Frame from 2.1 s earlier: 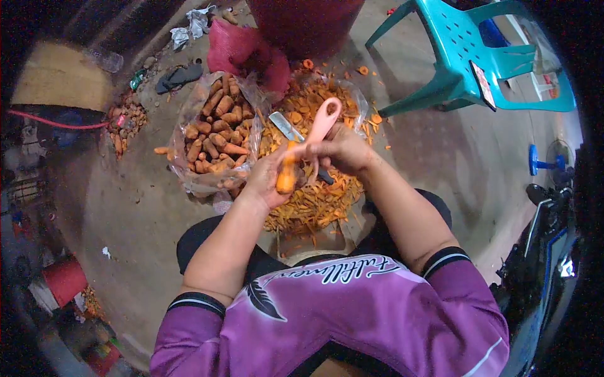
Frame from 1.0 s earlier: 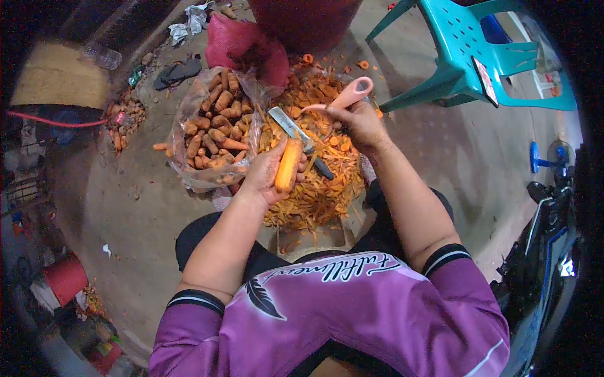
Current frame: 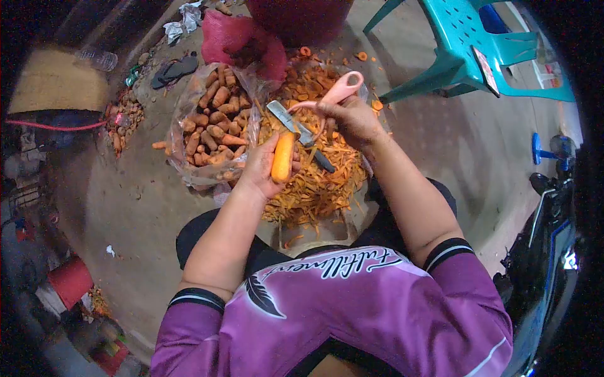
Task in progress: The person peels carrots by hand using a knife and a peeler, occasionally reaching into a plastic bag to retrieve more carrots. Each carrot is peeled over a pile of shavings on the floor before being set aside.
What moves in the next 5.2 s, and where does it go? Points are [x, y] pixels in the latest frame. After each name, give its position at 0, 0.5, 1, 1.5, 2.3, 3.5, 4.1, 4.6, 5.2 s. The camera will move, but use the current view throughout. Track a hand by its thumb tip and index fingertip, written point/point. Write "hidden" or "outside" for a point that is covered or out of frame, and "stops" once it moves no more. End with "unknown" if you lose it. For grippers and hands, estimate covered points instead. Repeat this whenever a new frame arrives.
pink peeler: [331, 98] [313, 121] [303, 134] [312, 120] [308, 125] [319, 109] [304, 111] [296, 123] [296, 123]
large black-handled knife: [298, 131] [298, 131] [298, 131] [298, 131] [298, 131] [298, 131] [298, 131] [272, 132] [232, 170]
slender carrot: [283, 156] [280, 159] [283, 156] [281, 161] [278, 156] [280, 161] [253, 166] [228, 170] [292, 167]
left hand: [275, 131]/[291, 135] [275, 131]/[294, 135] [278, 136]/[292, 137] [274, 133]/[290, 141] [270, 133]/[285, 137] [273, 130]/[294, 138] [249, 144]/[258, 146] [230, 163]/[234, 149] [306, 180]/[298, 164]
right hand: [319, 108]/[321, 113] [305, 137]/[304, 138] [299, 145]/[300, 148] [303, 136]/[304, 138] [301, 144]/[300, 145] [316, 113]/[316, 119] [290, 127]/[290, 126] [308, 152]/[312, 137] [316, 163]/[321, 139]

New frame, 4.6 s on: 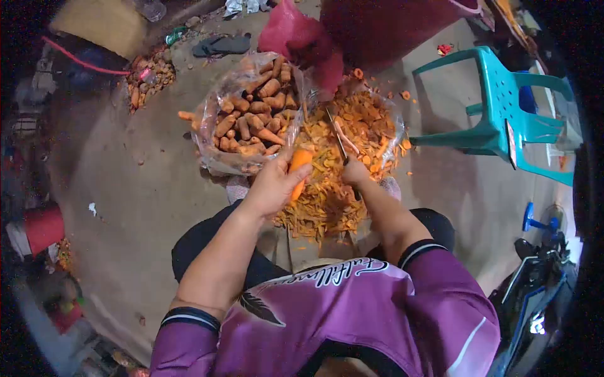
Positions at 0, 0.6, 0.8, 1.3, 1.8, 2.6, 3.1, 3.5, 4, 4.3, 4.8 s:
large black-handled knife: [341, 146] [377, 147] [379, 147] [361, 159] [366, 142] [345, 142] [354, 148] [365, 137] [362, 147] [333, 162] [331, 174]
slender carrot: [299, 172] [367, 189] [373, 190] [379, 195] [374, 190] [353, 167] [346, 154] [387, 24] hidden hidden hidden
left hand: [308, 165]/[309, 152] [378, 204]/[371, 187] [380, 204]/[374, 185] [384, 217]/[381, 194] [389, 205]/[385, 195] [348, 132]/[367, 138] [330, 126]/[354, 136] outside/[392, 5] [307, 41]/[306, 47] [276, 102]/[269, 91] [280, 89]/[278, 78]
right hand: [345, 172]/[350, 158] [388, 192]/[391, 170] [380, 208]/[395, 171] [375, 209]/[383, 185] [386, 168]/[376, 181] [368, 182]/[378, 178] [385, 166]/[372, 175] [382, 168]/[386, 161] [377, 169]/[382, 163] [355, 171]/[358, 169] [349, 154]/[353, 149]

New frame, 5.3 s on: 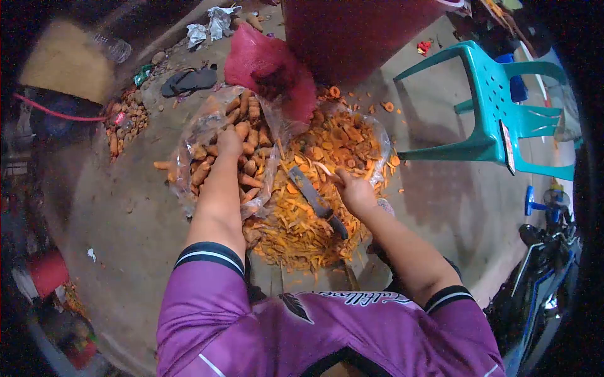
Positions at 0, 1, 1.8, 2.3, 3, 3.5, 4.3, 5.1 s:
pink peeler: [329, 174] [391, 231] [375, 231] [381, 233] [392, 218] [389, 221] [397, 204] [414, 184]
short thick carrot: [242, 131] [261, 213] [350, 253] [351, 247] [348, 247] [354, 252] [364, 257] [361, 250]
left hand: [237, 136]/[232, 129] [235, 198]/[262, 180] [341, 220]/[360, 220] [344, 224]/[360, 221] [341, 223]/[357, 221] [351, 224]/[368, 224] [354, 232]/[371, 234] [356, 231]/[370, 234]
right hand: [339, 186]/[340, 177] [412, 212]/[404, 211] [381, 223]/[385, 202] [388, 227]/[387, 207] [388, 229]/[386, 211] [385, 229]/[381, 218] [396, 209]/[393, 200] [406, 187]/[405, 182]

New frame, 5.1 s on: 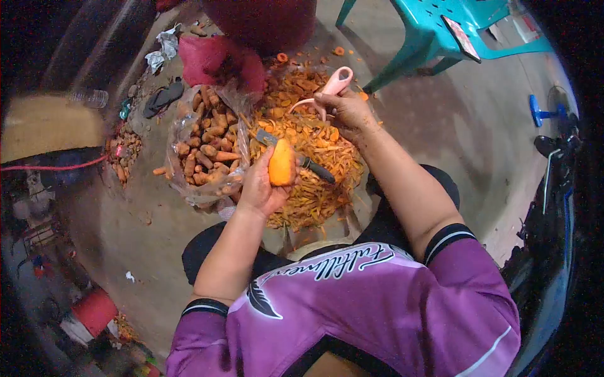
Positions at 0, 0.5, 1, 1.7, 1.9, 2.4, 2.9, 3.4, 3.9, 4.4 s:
pink peeler: [327, 92] [300, 110] [309, 105] [318, 96] [290, 137] [296, 123] [317, 100] [295, 124] [311, 118] [348, 227]
short thick carrot: [282, 163] [274, 162] [277, 162] [281, 164] [276, 160] [281, 169] [280, 167] [276, 166] [277, 173] [285, 270]
left hand: [272, 148]/[290, 148] [261, 147]/[278, 143] [264, 147]/[282, 147] [267, 147]/[285, 148] [263, 142]/[281, 139] [265, 148]/[284, 150] [268, 148]/[286, 153] [263, 146]/[282, 149] [257, 153]/[279, 153] [260, 257]/[286, 251]
right hand: [317, 97]/[318, 95] [295, 118]/[295, 113] [303, 109]/[304, 103] [309, 99]/[312, 97] [287, 143]/[286, 134] [292, 129]/[292, 120] [310, 103]/[310, 100] [289, 129]/[288, 123] [303, 126]/[303, 122] [340, 239]/[340, 222]

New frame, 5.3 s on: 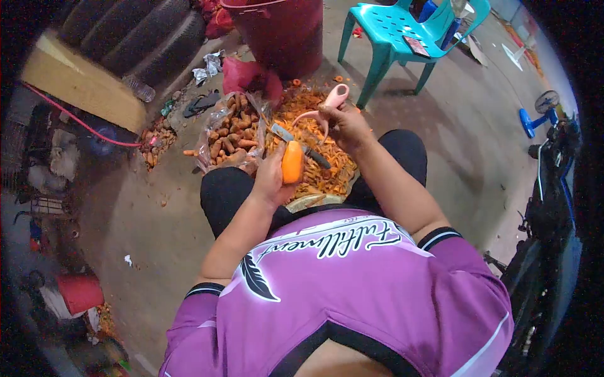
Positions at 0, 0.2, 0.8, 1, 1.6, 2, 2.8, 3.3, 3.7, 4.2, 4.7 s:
pink peeler: [327, 107] [320, 112] [325, 111] [321, 123] [318, 120] [311, 134] [321, 124] [323, 127] [324, 119] [317, 129] [331, 111]
right hand: [322, 108]/[323, 107] [315, 115]/[315, 113] [321, 115]/[321, 108] [317, 125]/[317, 121] [315, 117]/[315, 116] [309, 136]/[305, 129] [318, 128]/[314, 124] [320, 131]/[318, 124] [323, 121]/[322, 115] [315, 134]/[312, 129] [326, 113]/[326, 110]

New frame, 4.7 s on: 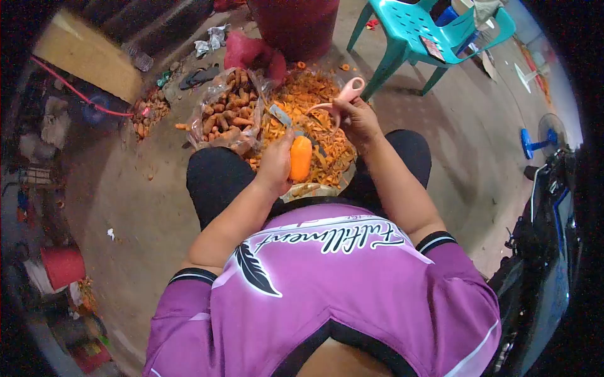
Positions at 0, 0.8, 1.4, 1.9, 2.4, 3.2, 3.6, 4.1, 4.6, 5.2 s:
pink peeler: [342, 100] [343, 105] [335, 107] [334, 112] [324, 115] [334, 111] [329, 116] [326, 115] [327, 113] [341, 103]
right hand: [337, 101]/[336, 98] [343, 102]/[340, 100] [332, 110]/[332, 108] [334, 111]/[330, 108] [322, 117]/[319, 114] [330, 114]/[329, 111] [326, 119]/[324, 116] [325, 119]/[322, 113] [323, 113]/[319, 113] [336, 103]/[335, 104]

